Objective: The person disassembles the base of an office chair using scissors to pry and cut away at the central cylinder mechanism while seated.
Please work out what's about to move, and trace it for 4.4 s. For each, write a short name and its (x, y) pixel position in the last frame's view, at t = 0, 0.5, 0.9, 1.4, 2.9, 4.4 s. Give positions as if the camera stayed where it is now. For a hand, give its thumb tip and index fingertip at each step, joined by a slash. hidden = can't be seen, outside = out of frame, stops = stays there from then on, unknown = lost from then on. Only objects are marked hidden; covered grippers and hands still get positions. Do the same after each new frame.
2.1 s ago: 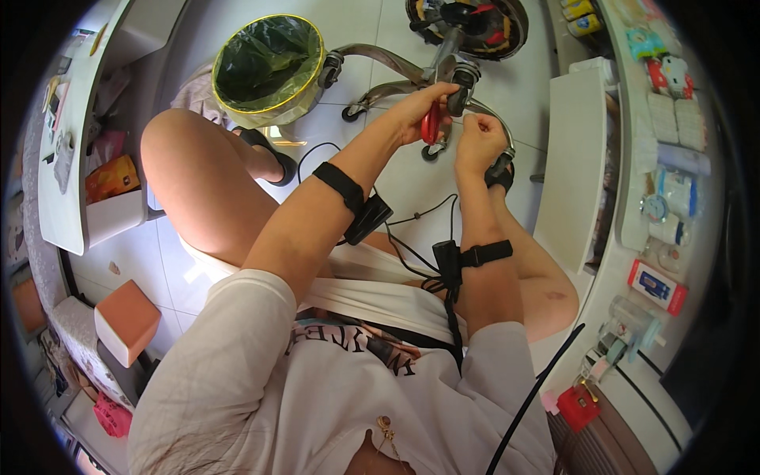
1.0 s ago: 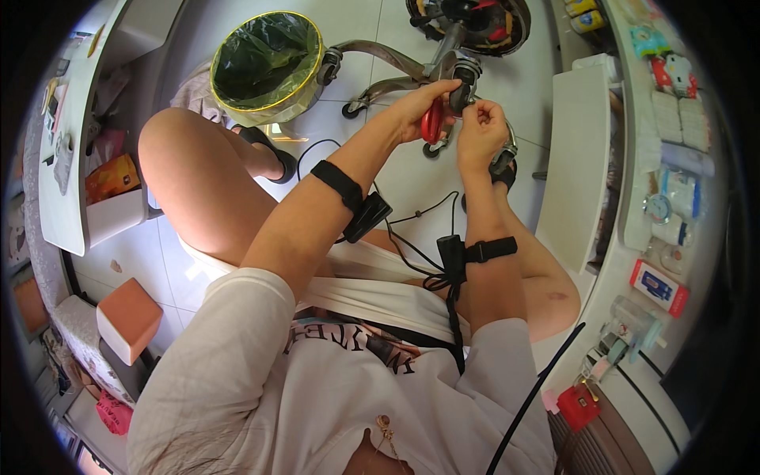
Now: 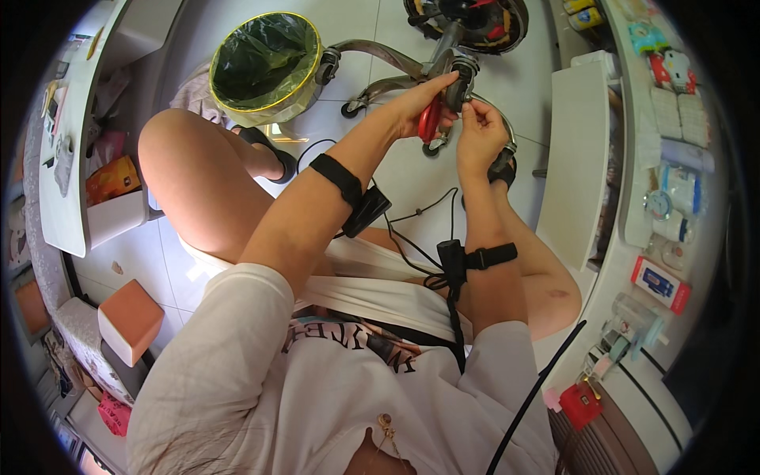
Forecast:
right hand: (468, 104)/(470, 102) (470, 102)/(471, 102) (471, 101)/(473, 99) (473, 98)/(474, 97) (473, 102)/(476, 97) (483, 103)/(477, 112)

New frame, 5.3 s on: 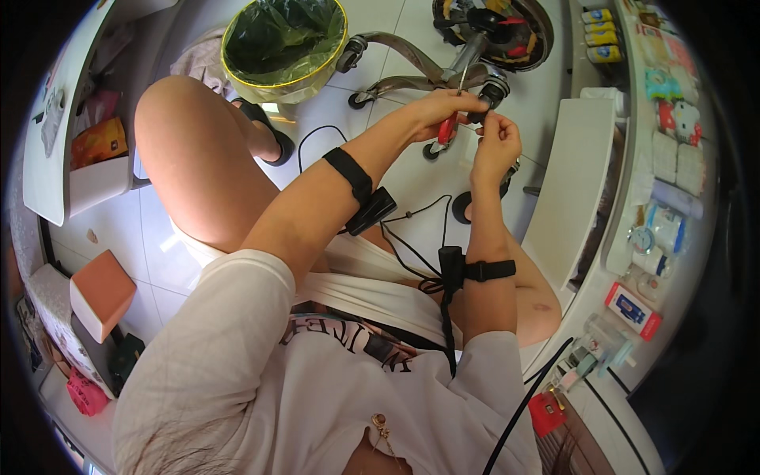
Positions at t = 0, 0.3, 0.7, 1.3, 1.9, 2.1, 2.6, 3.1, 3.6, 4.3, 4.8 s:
red-handled scissors: (451, 118) (438, 111) (417, 98) (412, 93) (522, 153) (544, 158) (518, 149) (502, 134) (505, 131) (497, 147) (508, 161)
office chair with metal wheeled base: (461, 71) (459, 69) (460, 70) (459, 70) (476, 76) (487, 74) (491, 74) (484, 71) (473, 71) stops
left hand: (485, 107)/(485, 109) (474, 118)/(463, 107) (453, 98)/(444, 92) (441, 78)/(439, 89) (534, 132)/(509, 131) (496, 113)/(465, 74) (482, 92)/(479, 116) (486, 92)/(479, 116) stops
right hand: (490, 112)/(489, 117) (502, 108)/(486, 113) (466, 143)/(475, 141) (498, 118)/(492, 120) (518, 143)/(500, 126) (556, 144)/(538, 131) (512, 127)/(508, 128) (487, 114)/(487, 118) (490, 115)/(493, 117) (505, 150)/(491, 142) (491, 165)/(495, 161)

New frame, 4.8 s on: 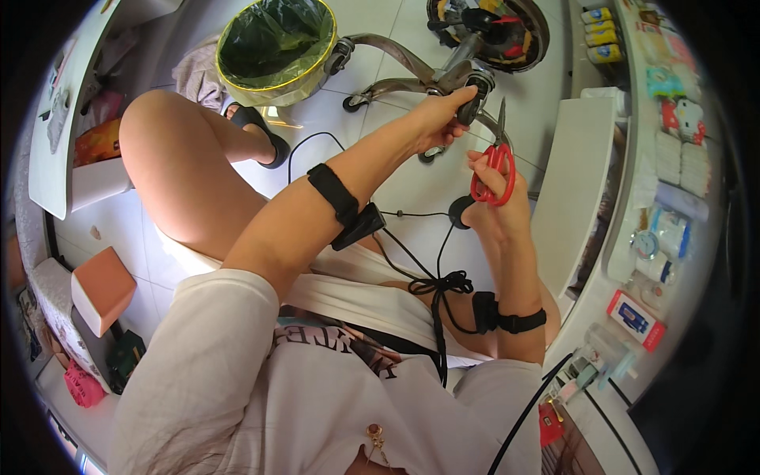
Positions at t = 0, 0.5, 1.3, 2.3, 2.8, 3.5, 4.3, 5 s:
red-handled scissors: (496, 159) (487, 172) (476, 165) (471, 159) (469, 165) (479, 163) (475, 167) (468, 159)
right hand: (477, 164)/(482, 160) (470, 173)/(467, 178) (492, 153)/(460, 177) (487, 140)/(460, 163) (465, 156)/(453, 175) (501, 143)/(470, 170) (487, 152)/(461, 175) (484, 138)/(458, 166)

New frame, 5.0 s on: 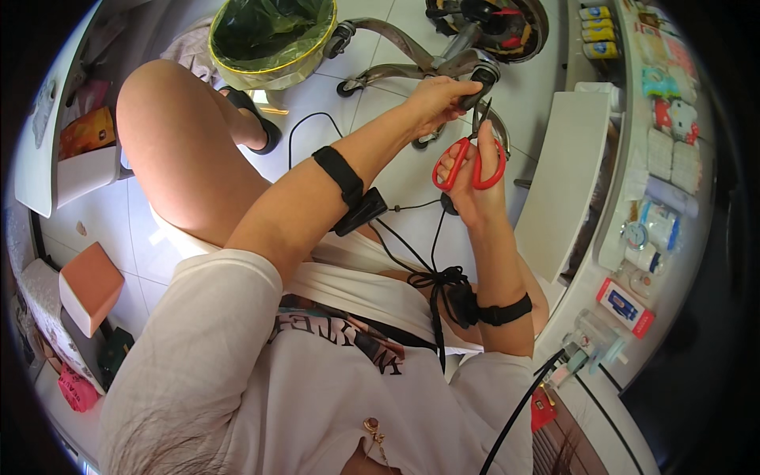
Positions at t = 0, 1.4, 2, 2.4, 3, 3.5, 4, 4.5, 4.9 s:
red-handled scissors: (473, 147) (467, 146) (467, 147) (466, 145) (469, 146) (473, 147) (478, 143) (508, 124) (506, 113)
left hand: (477, 85)/(469, 94) (480, 85)/(469, 95) (480, 85)/(473, 96) (479, 84)/(473, 97) (479, 82)/(474, 99) (480, 82)/(476, 101) (476, 84)/(476, 99) (480, 83)/(479, 103) (473, 83)/(467, 78)
right hand: (489, 127)/(463, 154) (478, 131)/(454, 152) (470, 134)/(451, 151) (459, 136)/(450, 157) (459, 140)/(457, 156) (457, 146)/(464, 154) (484, 135)/(462, 148) (489, 116)/(491, 114) (487, 107)/(492, 101)

